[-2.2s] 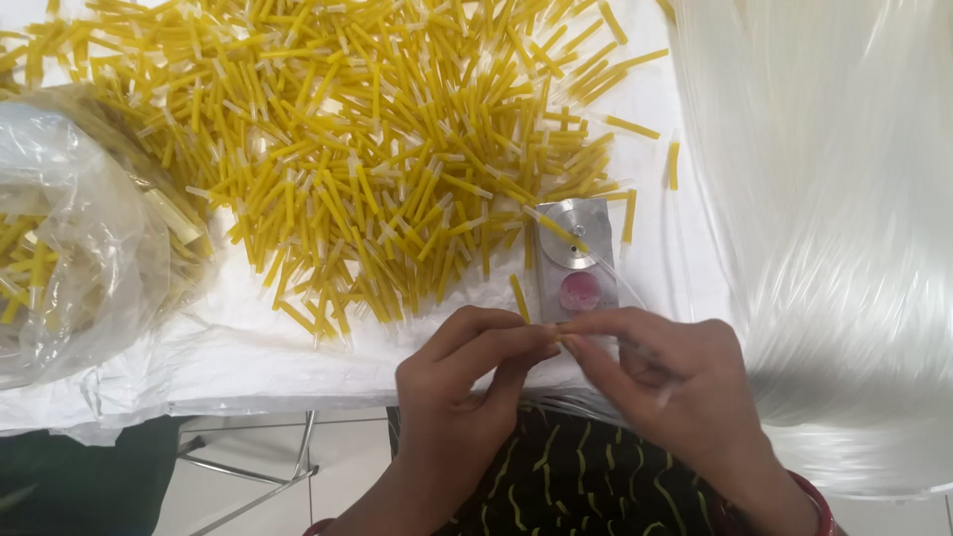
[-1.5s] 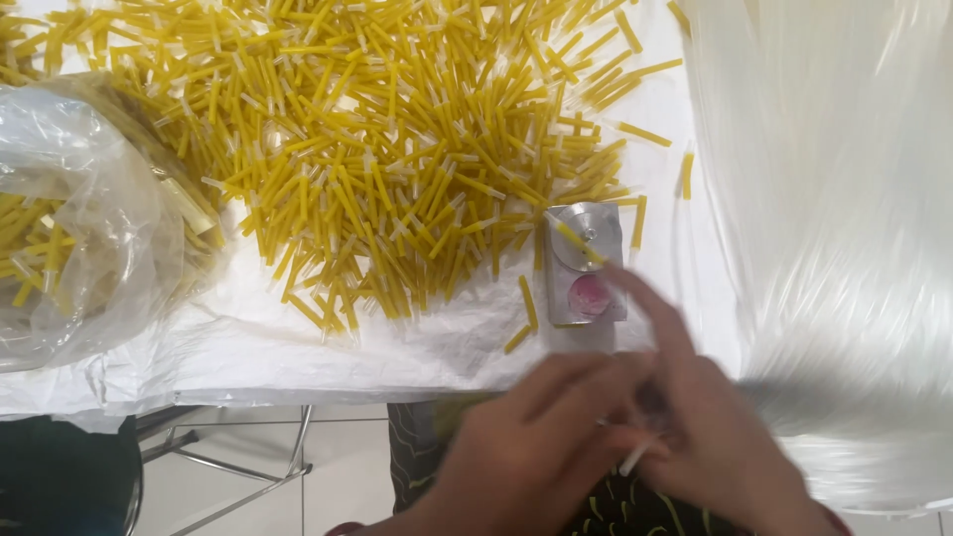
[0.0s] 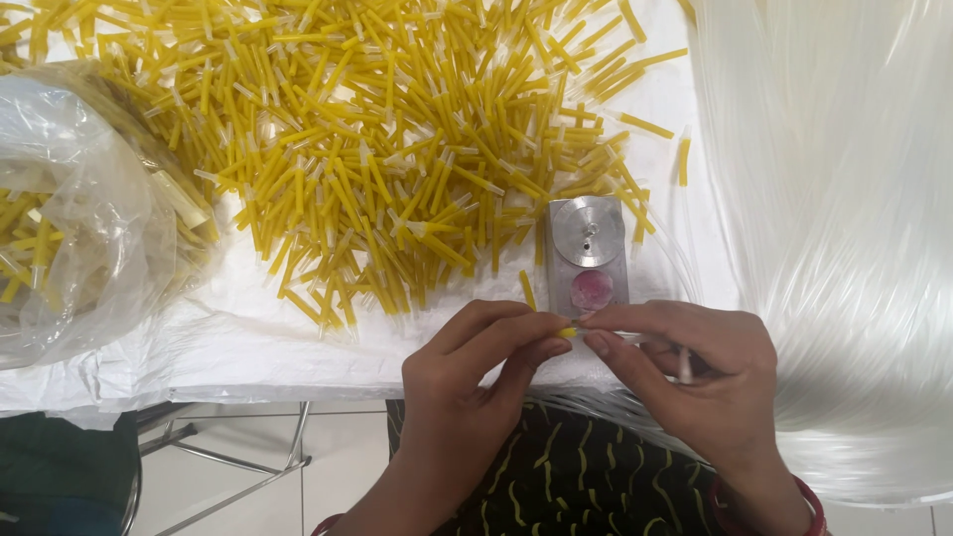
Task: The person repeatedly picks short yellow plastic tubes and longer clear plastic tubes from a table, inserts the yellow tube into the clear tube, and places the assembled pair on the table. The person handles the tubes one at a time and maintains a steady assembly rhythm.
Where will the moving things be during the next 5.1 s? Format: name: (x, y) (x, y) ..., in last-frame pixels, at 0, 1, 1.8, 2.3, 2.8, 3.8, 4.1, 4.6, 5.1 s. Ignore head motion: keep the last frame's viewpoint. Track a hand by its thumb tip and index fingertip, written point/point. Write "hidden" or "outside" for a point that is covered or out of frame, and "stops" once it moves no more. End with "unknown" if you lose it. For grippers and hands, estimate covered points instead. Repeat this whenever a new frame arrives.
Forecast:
bunch of long clear tubes with yellow tips: (682, 366) (637, 387) (715, 398) (706, 364) (661, 372) (651, 407) (673, 402) (662, 400) (647, 443)
short yellow tube: hidden hidden hidden (571, 308) (582, 323) (596, 348) (603, 347) (592, 349) hidden
left hand: (557, 344)/(555, 316) (548, 355)/(570, 335) (432, 264)/(443, 237) (567, 317)/(568, 291) (571, 334)/(581, 316) (575, 364)/(600, 352) (571, 355)/(589, 338) (579, 370)/(597, 353) (578, 452)/(596, 425)
right hand: (599, 337)/(597, 310) (596, 344)/(571, 339) (699, 312)/(701, 298) (636, 312)/(637, 291) (603, 332)/(601, 315) (607, 355)/(594, 344) (619, 360)/(603, 348) (618, 356)/(604, 347) (612, 439)/(578, 341)

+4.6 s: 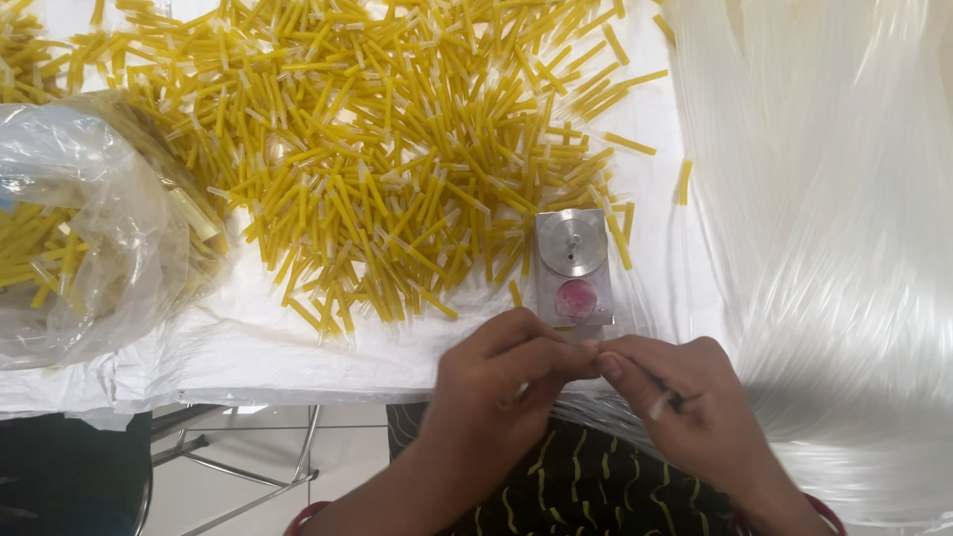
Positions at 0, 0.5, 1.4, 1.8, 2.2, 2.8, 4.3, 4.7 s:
bunch of long clear tubes with yellow tips: (658, 405) (645, 448) (681, 377) (681, 374) (654, 392) (656, 402) (709, 405) outside
short yellow tube: hidden hidden (469, 258) (527, 289) (576, 331) (597, 344) hidden hidden
left hand: (576, 373)/(592, 357) (572, 449)/(589, 421) (469, 272)/(459, 257) (513, 323)/(531, 275) (569, 341)/(565, 319) (581, 346)/(592, 335) unknown
right hand: (615, 362)/(603, 354) (611, 444)/(578, 348) (679, 315)/(679, 292) (653, 291)/(663, 280) (608, 341)/(615, 305) (626, 350)/(609, 334) (779, 450)/(782, 412) (901, 510)/(907, 485)

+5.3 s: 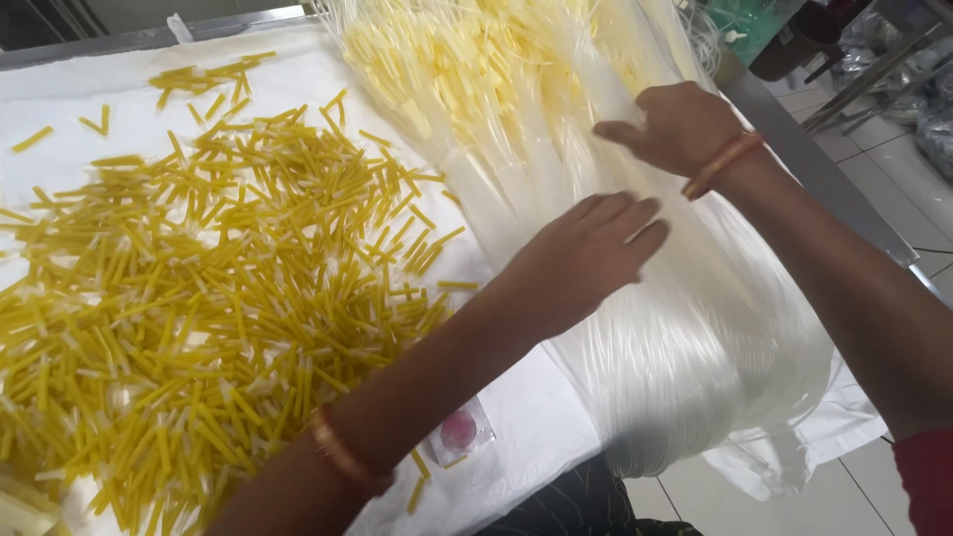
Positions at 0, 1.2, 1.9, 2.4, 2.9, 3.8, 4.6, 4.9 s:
bunch of long clear tubes with yellow tips: (700, 223) (698, 194) hidden hidden hidden hidden hidden hidden
bundle of long clear tubes: hidden hidden (783, 238) (629, 278) (658, 340) outside (685, 396) (744, 429)
left hand: (637, 276)/(657, 229) (605, 214)/(612, 206) (578, 211)/(599, 198) (711, 397)/(689, 289) (731, 518)/(711, 504) (616, 453)/(596, 500) (802, 454)/(781, 476) outside/(801, 485)
right hand: (600, 125)/(655, 130) (640, 21)/outside (732, 193)/(733, 182) unknown

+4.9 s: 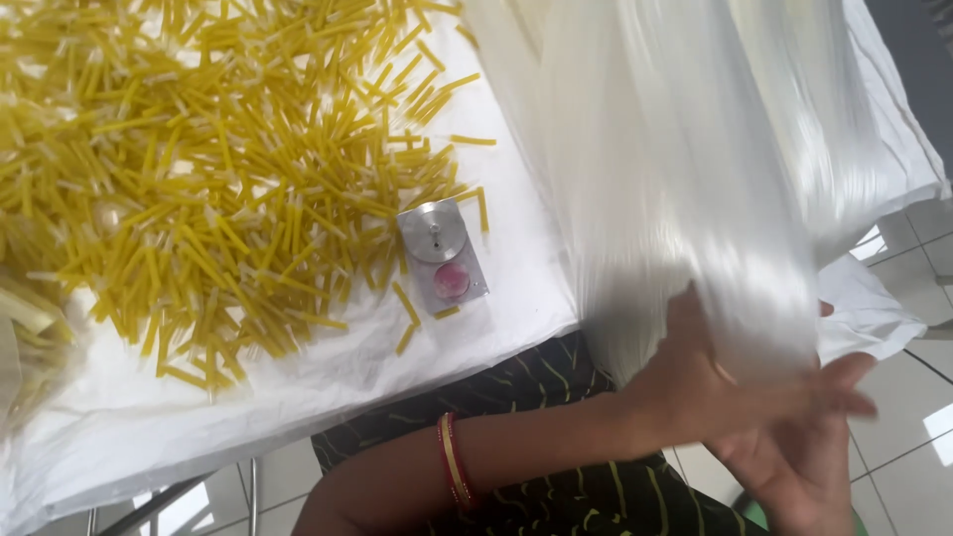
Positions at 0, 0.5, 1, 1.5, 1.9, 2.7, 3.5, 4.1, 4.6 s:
bundle of long clear tubes: (752, 298) (762, 372) (759, 327) (508, 347) (408, 466) (503, 415) (440, 385) (421, 362) (392, 348)
left hand: (856, 412)/(802, 338) (778, 511)/(784, 444) outside/(763, 370) (604, 363)/(613, 389) (512, 504)/(498, 513) (589, 488)/(567, 482) (548, 464)/(546, 410) (422, 373)/(491, 400) (433, 351)/(495, 380)

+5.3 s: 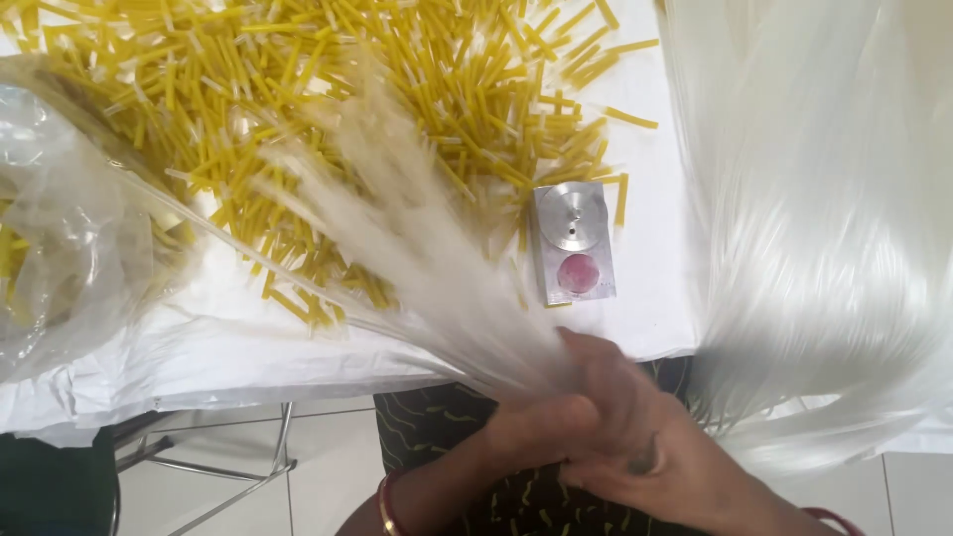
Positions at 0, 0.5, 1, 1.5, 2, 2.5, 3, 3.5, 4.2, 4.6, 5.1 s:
bundle of long clear tubes: (484, 328) (542, 294) (582, 365) (601, 345) (609, 434) (557, 361) (593, 366) (614, 387) (541, 363) (530, 294) (602, 374)
left hand: (575, 407)/(578, 417) (630, 374)/(615, 353) (677, 430)/(655, 400) (674, 425)/(651, 409) (665, 399)/(642, 349) (641, 379)/(631, 353) (669, 418)/(660, 397) (697, 442)/(650, 377) (629, 419)/(605, 404) (589, 307)/(598, 354) (685, 432)/(659, 409)
right hand: (569, 479)/(566, 342) (587, 476)/(575, 433) (633, 312)/(492, 200) (581, 342)/(486, 146) (575, 419)/(579, 422) (615, 393)/(627, 401) (679, 531)/(519, 243) (597, 369)/(577, 361) (778, 164)/(651, 159) (578, 471)/(587, 413) (622, 366)/(633, 348)

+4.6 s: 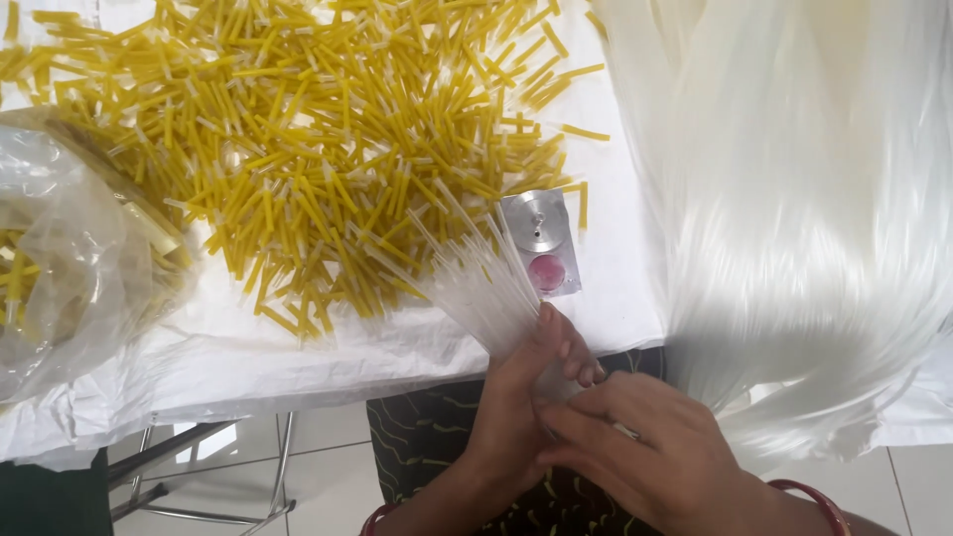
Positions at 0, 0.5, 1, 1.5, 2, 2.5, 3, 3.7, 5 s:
bundle of long clear tubes: (499, 305) (566, 370) (537, 383) (548, 369) (619, 336) (630, 345) (696, 272) (668, 296) (629, 305)
short yellow tube: hidden hidden hidden hidden hidden hidden hidden (533, 314) (549, 339)
left hand: (552, 313)/(564, 356) (645, 420)/(624, 403) (599, 412)/(601, 338) (576, 350)/(573, 338) (565, 387)/(553, 374) (580, 402)/(568, 381) (487, 269)/(475, 267) (528, 323)/(526, 303) (531, 351)/(539, 334)
right hand: (552, 463)/(554, 406) (576, 357)/(582, 340) (577, 465)/(553, 383) (557, 456)/(538, 391) (590, 385)/(581, 386) (597, 406)/(583, 385) (623, 298)/(620, 289) (588, 321)/(584, 303) (569, 342)/(569, 350)

